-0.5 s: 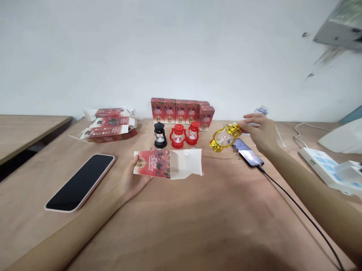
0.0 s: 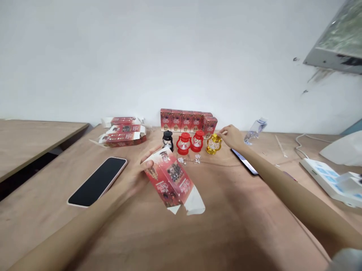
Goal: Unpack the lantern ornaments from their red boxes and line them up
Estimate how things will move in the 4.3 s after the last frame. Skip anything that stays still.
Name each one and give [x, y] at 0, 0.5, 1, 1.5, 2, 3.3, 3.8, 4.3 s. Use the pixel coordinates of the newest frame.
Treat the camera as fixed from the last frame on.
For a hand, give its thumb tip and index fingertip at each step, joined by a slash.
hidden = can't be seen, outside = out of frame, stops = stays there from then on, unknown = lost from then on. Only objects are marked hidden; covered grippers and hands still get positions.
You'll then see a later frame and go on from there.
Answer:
red lantern box: [171, 179] [167, 194] [175, 177] [177, 177] [176, 178] hidden [125, 121] [134, 127]
left hand: [156, 163]/[163, 149] [166, 219]/[163, 148] [170, 205]/[175, 172] [168, 195]/[167, 179] [176, 203]/[174, 163] unknown
right hand: [219, 133]/[219, 134] [183, 215]/[170, 154] [179, 197]/[178, 161] [183, 185]/[174, 167] [187, 196]/[187, 173] [207, 152]/[208, 154] [221, 135]/[224, 128] [209, 148]/[222, 135]

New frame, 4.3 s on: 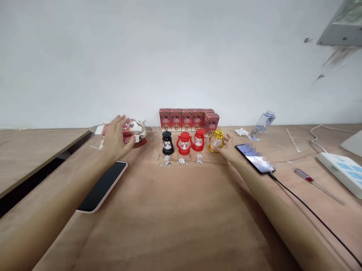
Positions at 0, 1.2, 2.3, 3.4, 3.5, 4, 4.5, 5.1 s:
gold lantern: [217, 141] [178, 171] [178, 176] [159, 180] [160, 183] [172, 191] [171, 187] [171, 185]
small white battery cover: hidden hidden hidden [157, 180] [160, 183] [178, 189] [176, 186] [175, 185]
left hand: [135, 136]/[129, 119] [174, 187]/[167, 176] [165, 176]/[170, 180] [171, 188]/[157, 171] [173, 189]/[162, 174] [180, 197]/[181, 181] [177, 192]/[178, 178] [176, 189]/[176, 176]
right hand: [211, 147]/[225, 133] [196, 171]/[200, 163] [196, 168]/[200, 174] [204, 170]/[202, 164] [199, 181]/[197, 176] [182, 199]/[181, 197] [188, 189]/[187, 193] [209, 158]/[209, 159]

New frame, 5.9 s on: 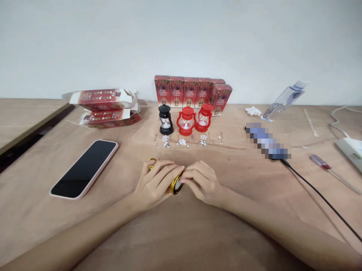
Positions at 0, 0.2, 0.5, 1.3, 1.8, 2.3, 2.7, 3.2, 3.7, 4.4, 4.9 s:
small white battery cover: [178, 184] [178, 183] [178, 186] [218, 135] stops
left hand: [178, 180]/[182, 169] [179, 181]/[183, 167] [179, 182]/[184, 169] [174, 175]/[175, 162] [179, 178]/[181, 164] [179, 179]/[183, 166] [179, 180]/[182, 166] [180, 181]/[182, 167] [180, 181]/[180, 165] [177, 176]/[179, 163] [175, 175]/[179, 162]
right hand: [183, 178]/[182, 182] [184, 177]/[182, 180] [184, 181]/[183, 183] [222, 132]/[223, 135] [179, 182]/[179, 183] [179, 179]/[180, 182] [180, 180]/[181, 183] [179, 183]/[180, 184] [181, 183]/[182, 184] [184, 175]/[184, 176] [217, 135]/[215, 136]

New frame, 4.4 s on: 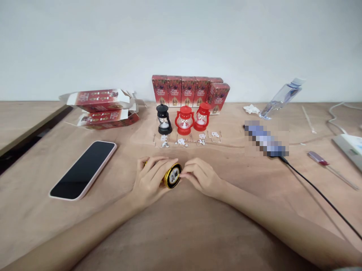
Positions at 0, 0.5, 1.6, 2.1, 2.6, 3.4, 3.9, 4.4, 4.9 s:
gold lantern: [169, 175] [169, 174] [209, 84] [219, 101] [212, 109] [216, 114] stops
red lantern box: [218, 98] [218, 98] [218, 98] [218, 98] [218, 98] [218, 95] [215, 92] [231, 30] [189, 154]
left hand: [176, 175]/[177, 162] [174, 174]/[177, 162] [227, 100]/[232, 102] [224, 117]/[225, 113] [222, 123]/[223, 119] [230, 95]/[230, 81] [221, 95]/[221, 81] [230, 30]/outside [176, 160]/[163, 147]
right hand: [183, 174]/[183, 175] [215, 134]/[214, 135] [231, 121]/[222, 123] [207, 127]/[203, 128] [206, 129]/[203, 129] [203, 150]/[199, 151] [213, 137]/[205, 138] [216, 133]/[219, 122] [208, 165]/[210, 134]

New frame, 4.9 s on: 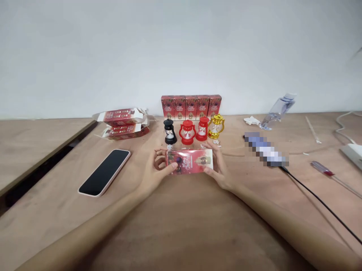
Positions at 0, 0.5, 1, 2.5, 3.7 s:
red lantern box: [190, 161] [192, 166] [191, 166] [200, 161] [193, 173]
left hand: [177, 164]/[168, 154] [175, 173]/[171, 164] [174, 176]/[170, 162] [164, 168]/[162, 172] [179, 184]/[178, 172]
right hand: [205, 169]/[208, 144] [202, 162]/[202, 153] [201, 168]/[204, 152] [216, 149]/[208, 149] [211, 157]/[205, 152]

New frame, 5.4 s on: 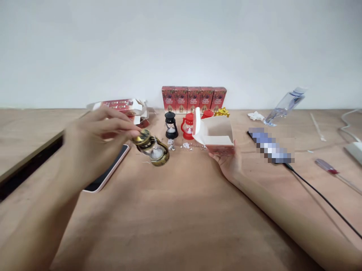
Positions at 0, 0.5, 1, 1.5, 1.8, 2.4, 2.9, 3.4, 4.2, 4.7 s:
red lantern box: [217, 135] [200, 156] [199, 172] [179, 194] [177, 200] [166, 188] [168, 187] [162, 182] [166, 183] [160, 201]
bronze lantern: [152, 148] [168, 151] stops
left hand: [139, 130]/[137, 129] [168, 134]/[170, 131] [209, 184]/[201, 166] [183, 209]/[186, 178] [175, 208]/[183, 180] [164, 199]/[171, 186] [167, 196]/[178, 186] [163, 190]/[174, 180] [163, 191]/[170, 178] [157, 205]/[164, 199]
right hand: [233, 139]/[221, 138] [224, 139]/[213, 138] [216, 154]/[208, 146] [205, 220]/[199, 183] [197, 219]/[200, 180] [193, 225]/[198, 190] [196, 210]/[205, 195] [201, 198]/[190, 189] [200, 202]/[193, 177] [195, 212]/[193, 195]

